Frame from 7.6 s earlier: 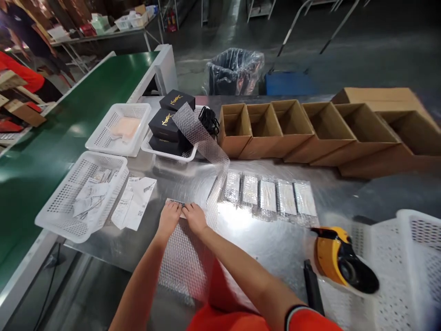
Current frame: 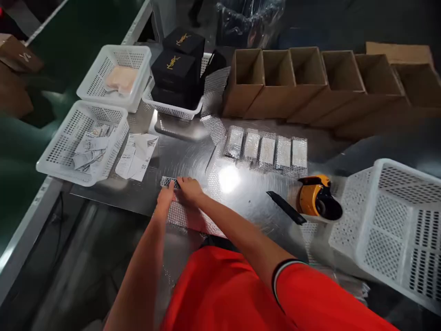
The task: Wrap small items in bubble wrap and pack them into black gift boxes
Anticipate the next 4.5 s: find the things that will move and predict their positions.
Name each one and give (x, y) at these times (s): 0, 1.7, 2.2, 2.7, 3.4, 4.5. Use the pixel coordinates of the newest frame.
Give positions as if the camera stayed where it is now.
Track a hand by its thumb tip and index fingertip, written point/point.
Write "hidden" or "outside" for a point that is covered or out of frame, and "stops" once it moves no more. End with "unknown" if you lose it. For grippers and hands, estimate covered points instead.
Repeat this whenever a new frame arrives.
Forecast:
small white box in bubble wrap: (175, 187) (227, 204) (220, 226) (183, 212) (255, 224) hidden
yellow tape dispenser: (319, 200) (319, 200) (319, 200) (320, 199) (284, 245) (274, 246)
left hand: (174, 180)/(176, 189) (200, 198)/(194, 188) (230, 223)/(229, 214) (195, 216)/(189, 206) (279, 227)/(260, 206) unknown
right hand: (182, 190)/(178, 180) (223, 218)/(221, 193) (213, 238)/(226, 201) (317, 207)/(321, 205) (363, 270)/(315, 259) (312, 256)/(324, 268)

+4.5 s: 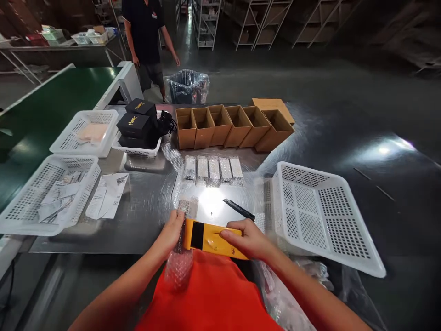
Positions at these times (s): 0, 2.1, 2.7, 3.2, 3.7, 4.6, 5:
small white box in bubble wrap: hidden (174, 224) (165, 239) (167, 233) (168, 228) (176, 207) (189, 206)
yellow tape dispenser: (215, 239) (205, 229) (207, 232) (204, 225) (213, 221) (256, 189) (260, 188)
right hand: (220, 231)/(237, 241) (215, 220)/(220, 225) (218, 223)/(222, 225) (217, 215)/(220, 217) (216, 215)/(228, 219) (248, 196)/(251, 194) (212, 200)/(208, 197)

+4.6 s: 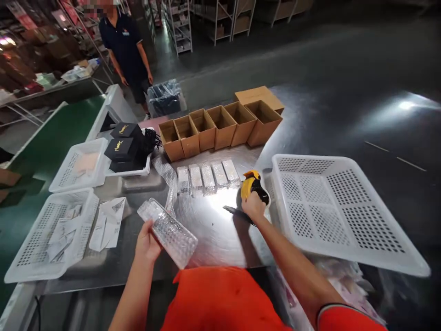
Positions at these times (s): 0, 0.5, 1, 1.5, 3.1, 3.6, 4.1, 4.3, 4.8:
small white box in bubble wrap: (165, 231) (180, 227) (194, 241) (202, 240) (205, 243) (206, 242) (205, 243) (205, 244) (205, 248)
black utility knife: (238, 213) (238, 213) (238, 213) (237, 212) (230, 231) (217, 227) (208, 223) (208, 223) (230, 226)
left hand: (155, 218)/(162, 207) (174, 218)/(172, 210) (186, 248)/(181, 241) (197, 248)/(187, 240) (205, 234)/(204, 232) (204, 232)/(202, 236) (203, 231)/(201, 236) stops
right hand: (246, 200)/(249, 197) (202, 217)/(200, 211) (208, 229)/(211, 228) (242, 222)/(245, 212) (231, 241)/(230, 236) (223, 236)/(219, 234) (211, 230)/(211, 229) (213, 231)/(211, 230) unknown

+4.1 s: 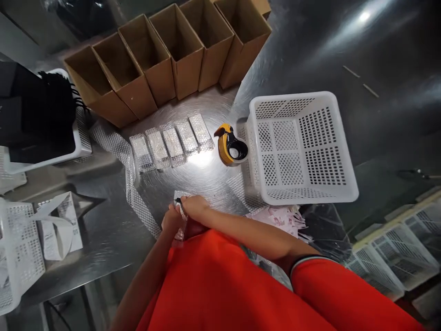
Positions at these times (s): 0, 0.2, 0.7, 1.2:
black utility knife: (180, 201) (180, 200) (203, 198) (227, 195)

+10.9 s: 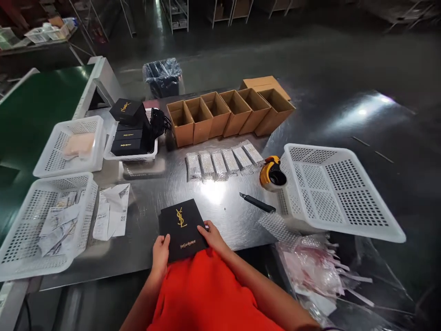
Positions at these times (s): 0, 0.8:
black gift box with gold logo: (183, 229) (176, 217)
left hand: (169, 230)/(169, 241) (164, 239)/(159, 224)

